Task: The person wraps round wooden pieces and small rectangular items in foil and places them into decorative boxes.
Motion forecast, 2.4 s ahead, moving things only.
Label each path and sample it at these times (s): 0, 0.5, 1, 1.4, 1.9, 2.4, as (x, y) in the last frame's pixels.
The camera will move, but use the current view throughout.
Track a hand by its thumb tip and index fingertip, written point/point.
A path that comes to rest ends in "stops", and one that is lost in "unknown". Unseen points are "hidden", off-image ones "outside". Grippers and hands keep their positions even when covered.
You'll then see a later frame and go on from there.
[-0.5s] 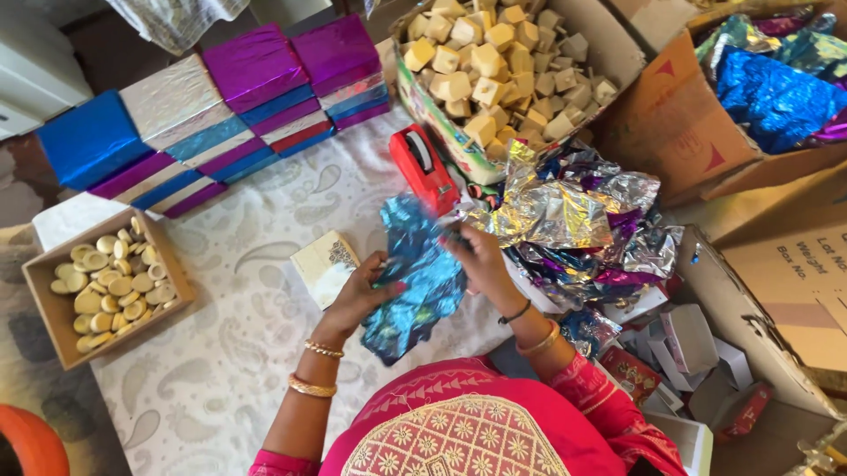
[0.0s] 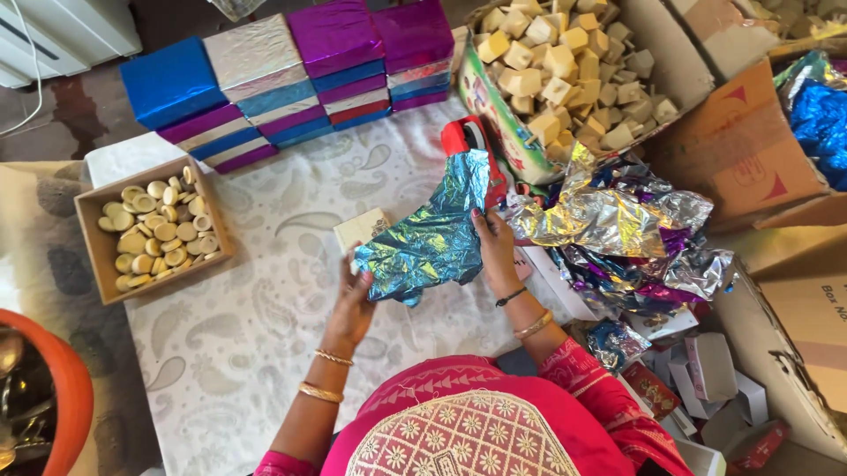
crinkled blue foil sheet: (426, 245) (389, 250) (390, 251) (382, 255) (372, 259) (362, 254)
left hand: (371, 273)/(362, 245) (351, 271)/(347, 258) (362, 292)/(340, 266) (373, 325)/(337, 264) (359, 322)/(335, 266) (346, 320)/(322, 263)
right hand: (474, 212)/(476, 226) (428, 263)/(435, 243) (436, 256)/(447, 239) (422, 291)/(424, 258) (417, 297)/(416, 258) (422, 296)/(417, 249)

